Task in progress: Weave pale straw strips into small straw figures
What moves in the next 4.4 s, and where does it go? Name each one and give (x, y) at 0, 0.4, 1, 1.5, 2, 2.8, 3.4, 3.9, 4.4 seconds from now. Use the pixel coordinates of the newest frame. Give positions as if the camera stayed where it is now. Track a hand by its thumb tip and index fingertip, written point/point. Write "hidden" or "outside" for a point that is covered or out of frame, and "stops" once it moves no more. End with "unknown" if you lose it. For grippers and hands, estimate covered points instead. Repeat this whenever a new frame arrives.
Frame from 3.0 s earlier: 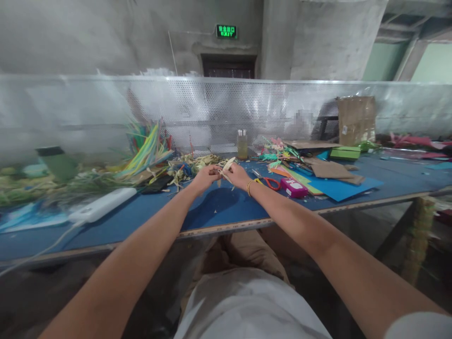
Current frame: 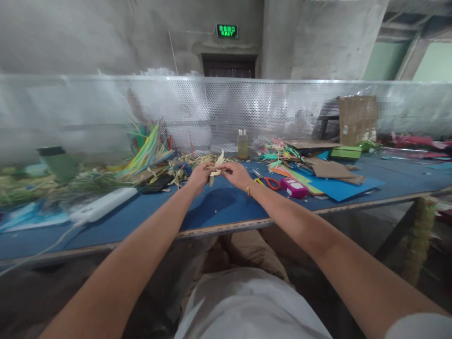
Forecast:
right hand: (222, 173)/(215, 169) (227, 172)/(219, 167) (221, 171)/(219, 172) (219, 171)/(221, 172) (218, 171)/(223, 172) (223, 169)/(227, 174) (224, 169)/(225, 169) (229, 165)/(229, 166) (222, 174)/(223, 176)

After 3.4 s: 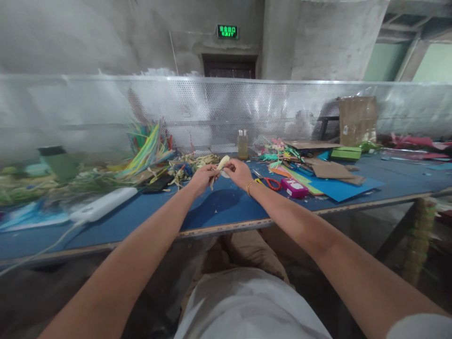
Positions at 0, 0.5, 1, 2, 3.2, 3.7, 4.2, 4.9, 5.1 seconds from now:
right hand: (224, 169)/(225, 169) (229, 165)/(229, 166) (222, 174)/(223, 176) (222, 166)/(230, 168) (229, 159)/(232, 168) (223, 168)/(225, 168) stops

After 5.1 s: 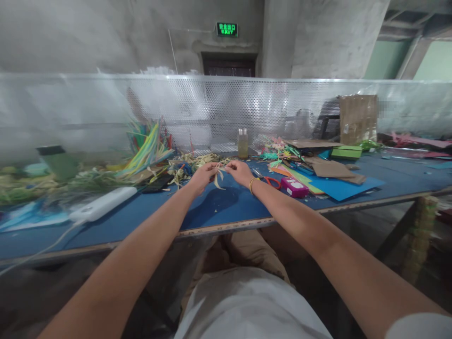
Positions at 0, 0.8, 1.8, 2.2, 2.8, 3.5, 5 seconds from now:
right hand: (225, 169)/(226, 171) (225, 170)/(226, 173) (229, 166)/(229, 169) (223, 166)/(226, 169) (226, 164)/(229, 162) (226, 166)/(230, 160) (227, 166)/(231, 158)

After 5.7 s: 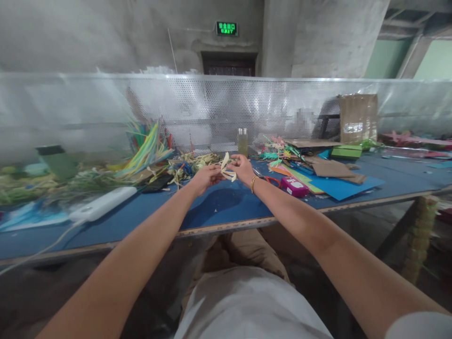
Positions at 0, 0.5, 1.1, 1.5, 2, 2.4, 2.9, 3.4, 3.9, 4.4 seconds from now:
pale straw figure: (226, 169) (226, 169) (221, 167) (218, 165) (216, 163) (218, 163) stops
left hand: (224, 171)/(224, 170) (226, 172)/(225, 173) (221, 170)/(220, 170) (218, 168)/(217, 167) (215, 163)/(214, 164) (220, 165)/(218, 166) (223, 168)/(220, 166) stops
right hand: (227, 166)/(231, 158) (228, 165)/(232, 157) (228, 162)/(228, 156) (224, 163)/(223, 159) (223, 162)/(225, 163) (220, 167)/(224, 164) (224, 164)/(226, 168) stops

